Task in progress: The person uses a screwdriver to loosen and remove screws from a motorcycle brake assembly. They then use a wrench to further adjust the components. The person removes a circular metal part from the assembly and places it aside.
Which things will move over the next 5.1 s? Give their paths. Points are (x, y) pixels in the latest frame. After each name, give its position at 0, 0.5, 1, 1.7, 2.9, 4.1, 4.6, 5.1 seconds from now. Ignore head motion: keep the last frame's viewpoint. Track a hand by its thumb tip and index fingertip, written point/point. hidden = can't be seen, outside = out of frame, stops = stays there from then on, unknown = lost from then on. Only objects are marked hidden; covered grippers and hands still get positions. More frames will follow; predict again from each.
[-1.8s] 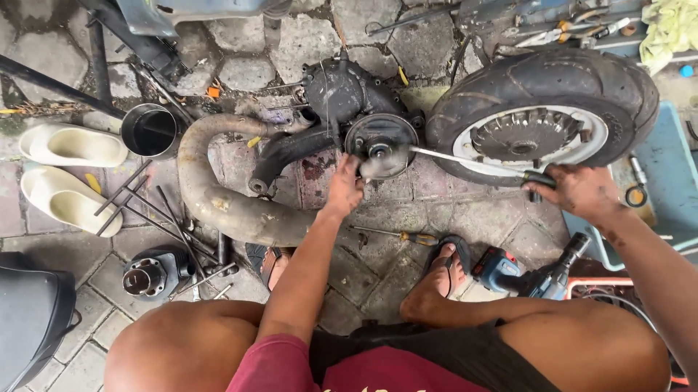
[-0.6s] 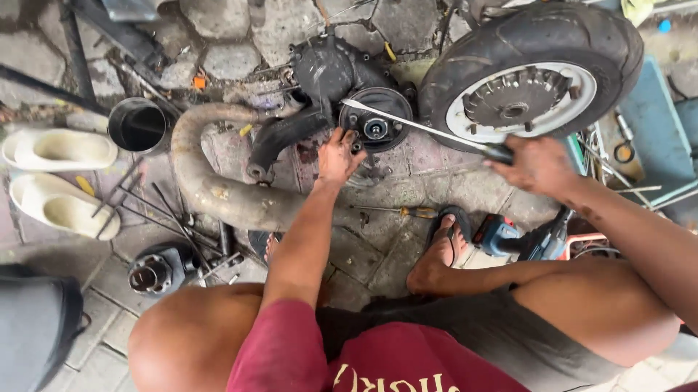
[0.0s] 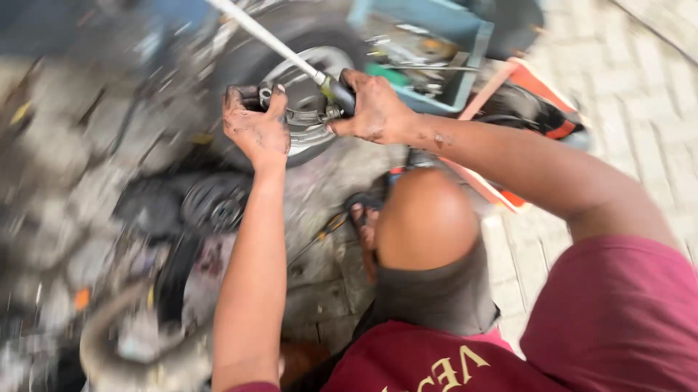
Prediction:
long black-handled screwdriver: (281, 48) (592, 75) (513, 101) (267, 242) outside stops
yellow and black screwdriver: (325, 231) (325, 231) (325, 231) (325, 231) (243, 221) (224, 219) (221, 242) (223, 235)
circular metal brake shoes: (305, 118) (506, 138) hidden hidden hidden hidden hidden hidden
left hand: (284, 90)/(263, 92) (417, 95)/(410, 78) (242, 159)/(237, 152) (223, 228)/(219, 229) (237, 217)/(228, 211) (201, 222)/(214, 220) (226, 224)/(207, 220) (209, 248)/(211, 240)
right hand: (332, 128)/(343, 95) (508, 161)/(528, 155) (511, 157)/(523, 153) (337, 171)/(322, 161) (269, 222)/(267, 213) (245, 239)/(259, 233) (246, 256)/(244, 235) (253, 237)/(239, 234)

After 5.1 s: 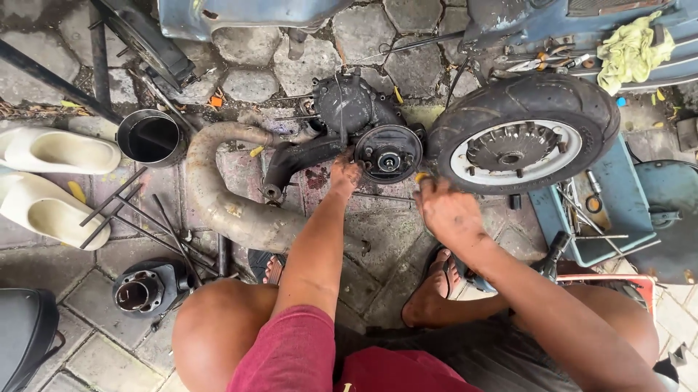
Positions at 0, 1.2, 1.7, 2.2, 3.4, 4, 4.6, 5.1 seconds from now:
yellow and black screwdriver: (420, 176) (431, 176) (437, 178) (436, 178) (412, 173) (409, 174) (416, 168) (418, 169)
left hand: (344, 165)/(347, 161) (366, 163)/(350, 152) (378, 168)/(355, 146) (414, 167)/(413, 149) (398, 167)/(378, 137) (399, 165)/(402, 156) (398, 166)/(396, 146) (392, 172)/(387, 157)
right hand: (436, 200)/(420, 186) (431, 201)/(449, 187) (438, 201)/(457, 189) (435, 199)/(452, 187) (407, 195)/(411, 184) (412, 200)/(417, 184) (418, 192)/(426, 179) (425, 199)/(427, 180)

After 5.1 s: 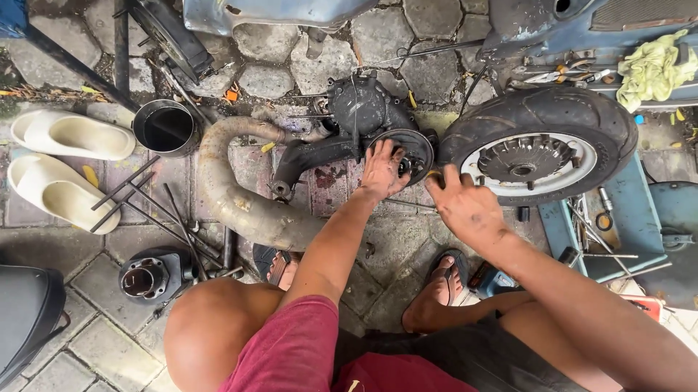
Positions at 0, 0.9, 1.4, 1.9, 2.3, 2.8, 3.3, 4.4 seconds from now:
yellow and black screwdriver: (432, 175) (433, 181) (450, 178) (438, 180) (422, 194) (420, 188) (423, 186) (426, 185)
right hand: (436, 205)/(440, 186) (431, 206)/(437, 193) (447, 199)/(462, 181) (439, 208)/(450, 187) (423, 219)/(420, 213) (409, 211)/(412, 200) (412, 208)/(418, 194) (412, 211)/(423, 201)

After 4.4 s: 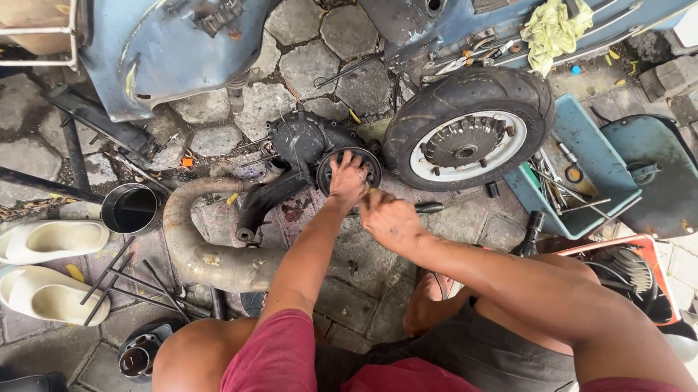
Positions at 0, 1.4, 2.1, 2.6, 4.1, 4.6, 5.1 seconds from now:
yellow and black screwdriver: (371, 193) (462, 145) (615, 229) hidden (377, 186) (367, 191) (366, 188)
left hand: (364, 186)/(367, 172) (386, 160)/(390, 154) (585, 218)/(582, 224) (449, 171)/(448, 165) (352, 185)/(356, 177) (350, 184)/(351, 172) (335, 173)/(328, 154)
right hand: (366, 220)/(373, 208) (471, 138)/(480, 123) (593, 227)/(601, 220) (600, 281)/(603, 284) (385, 203)/(394, 189) (366, 210)/(384, 196) (375, 218)/(386, 211)

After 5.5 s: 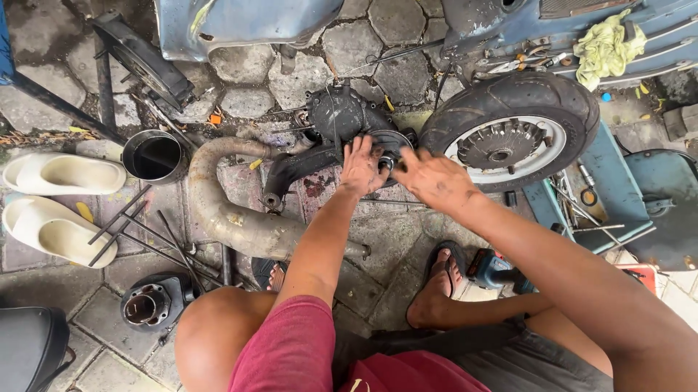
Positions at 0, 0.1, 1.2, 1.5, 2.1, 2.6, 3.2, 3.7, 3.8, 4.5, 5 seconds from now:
yellow and black screwdriver: (399, 166) (398, 162) (400, 162) (398, 162) (399, 163) (401, 166) (402, 165) (404, 161) (407, 164) (413, 162) (414, 164)
left hand: (379, 170)/(377, 155) (383, 174)/(377, 157) (389, 167)/(377, 153) (389, 162)/(379, 152) (389, 164)/(377, 150) (387, 164)/(377, 152) (388, 165)/(378, 153) (385, 164)/(375, 154) (387, 162)/(378, 153) (390, 163)/(380, 154) (393, 161)/(383, 153)

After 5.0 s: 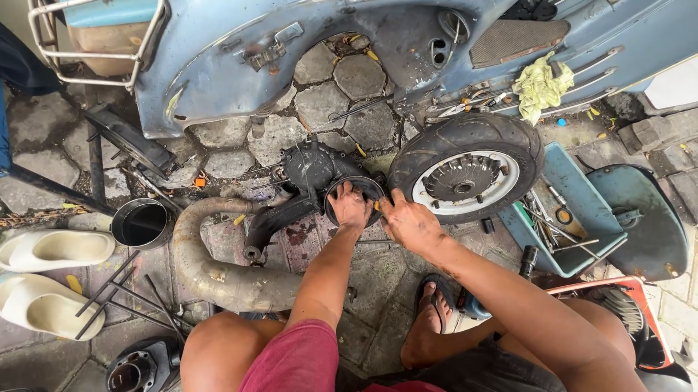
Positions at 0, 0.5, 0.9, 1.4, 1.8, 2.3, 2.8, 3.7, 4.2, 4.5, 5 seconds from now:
yellow and black screwdriver: (378, 205) (394, 204) (430, 205) (534, 214) outside outside (502, 229) (343, 245) (332, 235) stops
left hand: (368, 202)/(358, 196) (367, 196)/(362, 198) (364, 204)/(356, 201) (437, 205)/(434, 199) (572, 287)/(568, 283) (556, 268)/(556, 261) (357, 179)/(356, 175) (322, 213)/(323, 208) (331, 214)/(320, 208) stops
right hand: (387, 226)/(387, 209) (401, 224)/(409, 198) (440, 220)/(451, 198) (535, 218)/(564, 201) (694, 322)/outside outside (506, 249)/(515, 224) (347, 266)/(350, 253) (336, 254)/(338, 242) (335, 255)/(336, 244) (337, 262)/(335, 249)

